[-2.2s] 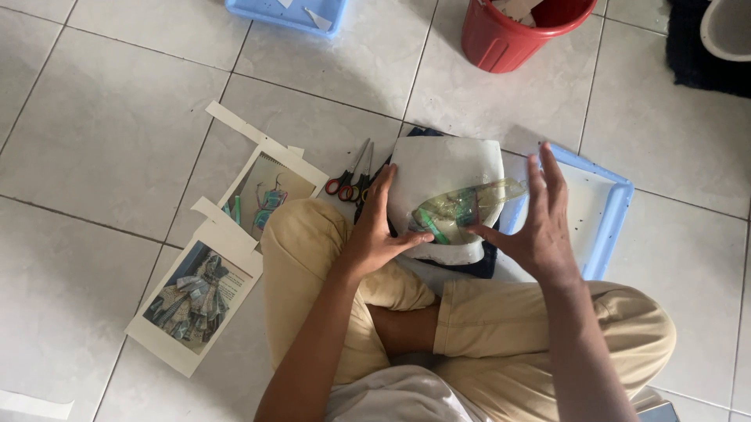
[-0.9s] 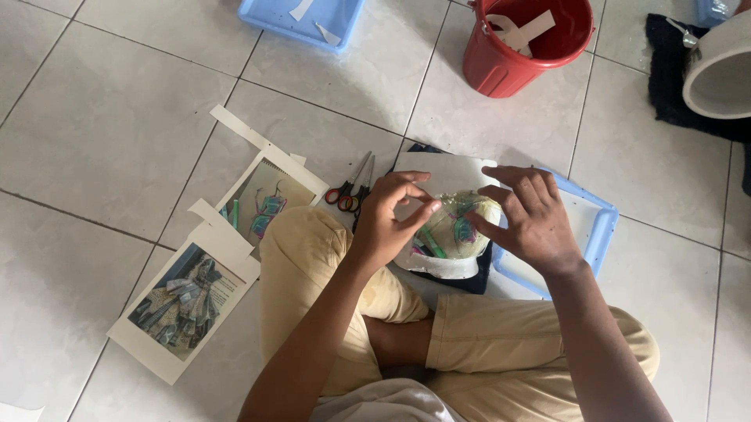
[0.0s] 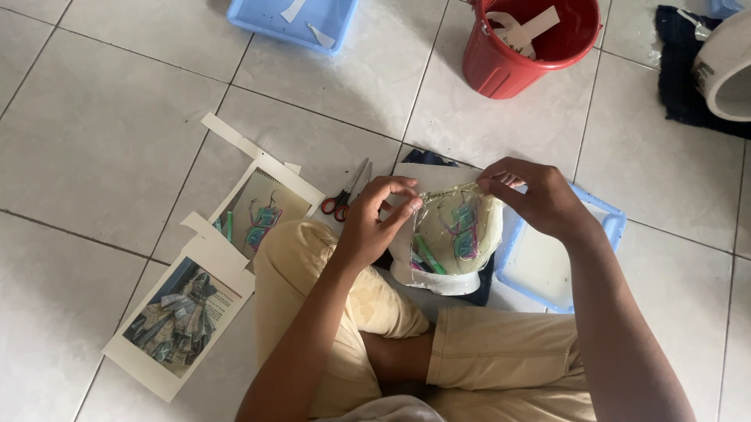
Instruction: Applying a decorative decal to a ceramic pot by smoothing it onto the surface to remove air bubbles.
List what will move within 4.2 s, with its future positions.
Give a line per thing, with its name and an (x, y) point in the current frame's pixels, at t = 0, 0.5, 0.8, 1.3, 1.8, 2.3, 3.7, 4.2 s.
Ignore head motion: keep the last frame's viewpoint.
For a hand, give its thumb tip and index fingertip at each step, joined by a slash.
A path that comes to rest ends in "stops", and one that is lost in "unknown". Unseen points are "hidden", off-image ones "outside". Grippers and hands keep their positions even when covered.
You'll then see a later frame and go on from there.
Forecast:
clear decal printed with colorful glasses: (456, 229) (453, 227) (452, 224) (448, 222) (449, 228) (454, 236) (454, 245) (462, 252)
left hand: (419, 202)/(415, 196) (421, 217)/(419, 195) (421, 214)/(421, 195) (418, 197)/(413, 189) (432, 268)/(428, 272) (412, 261)/(396, 248) (436, 264)/(425, 170) (437, 266)/(432, 181)
right hand: (485, 188)/(481, 179) (455, 189)/(453, 183) (463, 179)/(463, 168) (451, 172)/(457, 174) (457, 184)/(456, 182) (466, 186)/(464, 185) (467, 207)/(457, 203) (468, 224)/(468, 219)

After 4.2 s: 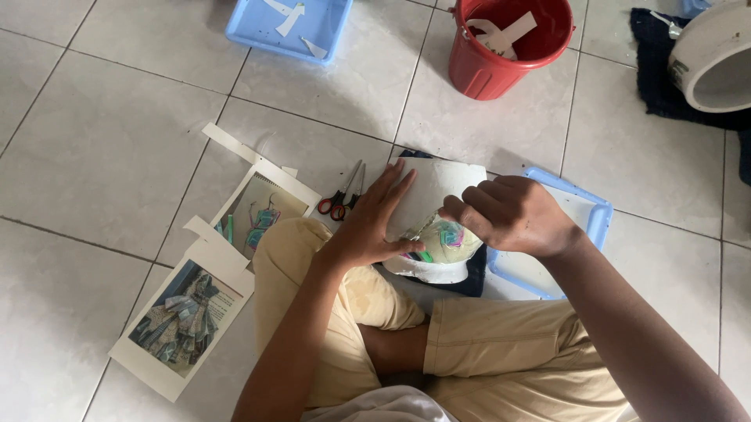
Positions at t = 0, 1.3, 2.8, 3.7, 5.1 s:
clear decal printed with colorful glasses: (445, 236) (439, 261) (439, 248) (445, 249) (441, 207)
left hand: (424, 253)/(416, 172) (451, 284)/(484, 272) (456, 290)/(470, 271) (465, 282)/(443, 266) (407, 160)/(409, 150)
right hand: (448, 206)/(446, 200) (444, 335)/(437, 310) (491, 264)/(488, 236) (472, 277)/(470, 261) (494, 168)/(491, 164)

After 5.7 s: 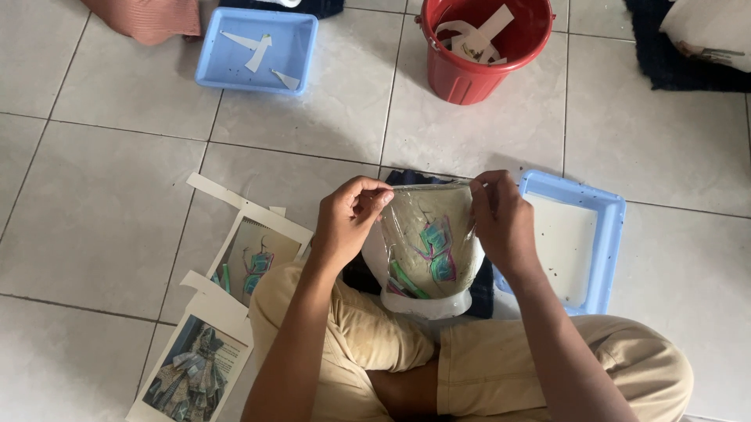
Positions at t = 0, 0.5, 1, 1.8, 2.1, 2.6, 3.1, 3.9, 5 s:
left hand: (387, 196)/(387, 189) (381, 191)/(380, 185) (373, 206)/(367, 199) (388, 272)/(378, 260) (389, 273)/(382, 266) (387, 287)/(377, 270) (383, 291)/(380, 285) (385, 298)/(380, 285) (389, 296)/(377, 285)
right hand: (481, 186)/(476, 183) (471, 188)/(473, 187) (492, 186)/(478, 188) (473, 261)/(477, 264) (474, 271)/(478, 273) (468, 282)/(476, 277) (477, 284)/(472, 289) (475, 295)/(469, 287) (471, 296)/(471, 287)

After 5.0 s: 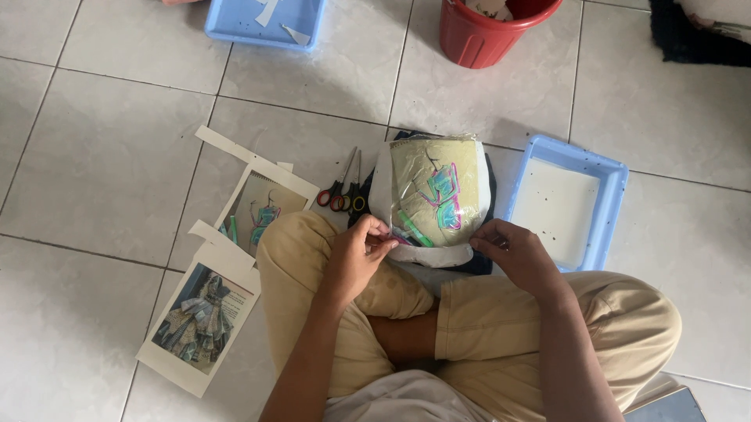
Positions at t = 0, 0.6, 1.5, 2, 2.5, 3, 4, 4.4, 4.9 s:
left hand: (395, 242)/(384, 232) (384, 240)/(364, 220) (397, 220)/(390, 218) (390, 221)/(384, 211) (402, 247)/(380, 214) (387, 240)/(370, 192) (401, 150)/(397, 137) (395, 142)/(391, 137) (397, 142)/(394, 130)
right hand: (475, 246)/(474, 239) (482, 229)/(484, 219) (478, 223)/(480, 221) (480, 229)/(485, 218) (470, 246)/(482, 240) (472, 251)/(488, 235) (472, 138)/(472, 129) (482, 140)/(477, 131) (486, 133)/(482, 126)

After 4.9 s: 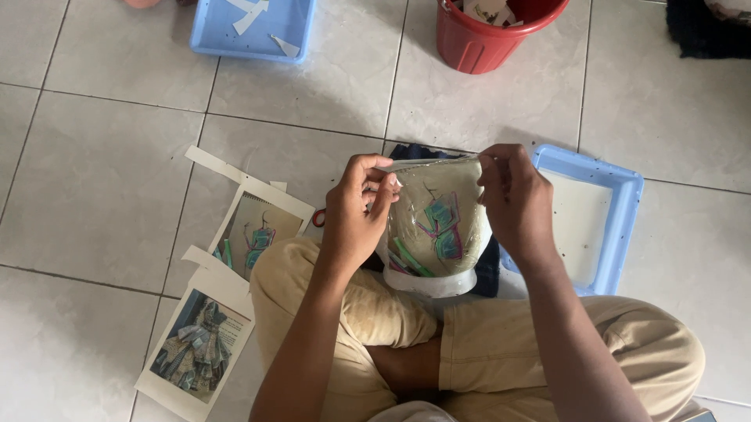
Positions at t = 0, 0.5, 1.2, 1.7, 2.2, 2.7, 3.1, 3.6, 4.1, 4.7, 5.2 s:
left hand: (390, 179)/(386, 164) (416, 202)/(400, 167) (395, 176)/(391, 158) (393, 176)/(388, 159) (414, 266)/(367, 160) (397, 232)/(370, 172) (419, 247)/(373, 174) (413, 233)/(361, 172) (398, 220)/(357, 172) (392, 215)/(360, 174) (412, 173)/(405, 162)
right hand: (489, 163)/(484, 154) (487, 161)/(486, 153) (476, 155)/(479, 158) (499, 149)/(474, 154) (447, 259)/(479, 170) (477, 222)/(488, 177) (457, 237)/(486, 181) (471, 217)/(491, 181) (478, 211)/(490, 181) (477, 209)/(491, 181) (471, 164)/(467, 162)

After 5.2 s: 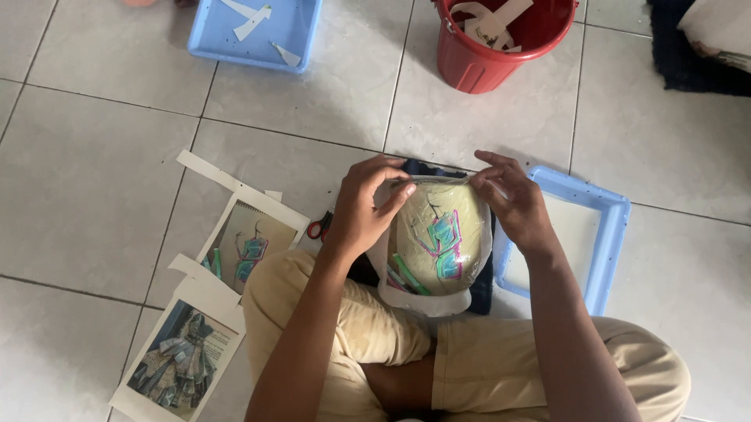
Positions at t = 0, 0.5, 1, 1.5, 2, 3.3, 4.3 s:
clear decal printed with colorful glasses: (438, 236) (440, 233) (441, 231) (440, 229) (440, 229) (442, 237) (455, 237)
left hand: (416, 188)/(410, 177) (414, 184)/(413, 178) (412, 183)/(415, 172) (406, 176)/(410, 164) (397, 199)/(400, 159) (487, 191)/(474, 177) (502, 182)/(499, 176)
right hand: (475, 182)/(470, 179) (488, 178)/(484, 181) (480, 177)/(477, 175) (479, 172)/(470, 176) (483, 172)/(471, 179) (505, 197)/(493, 188) (489, 228)/(488, 236)

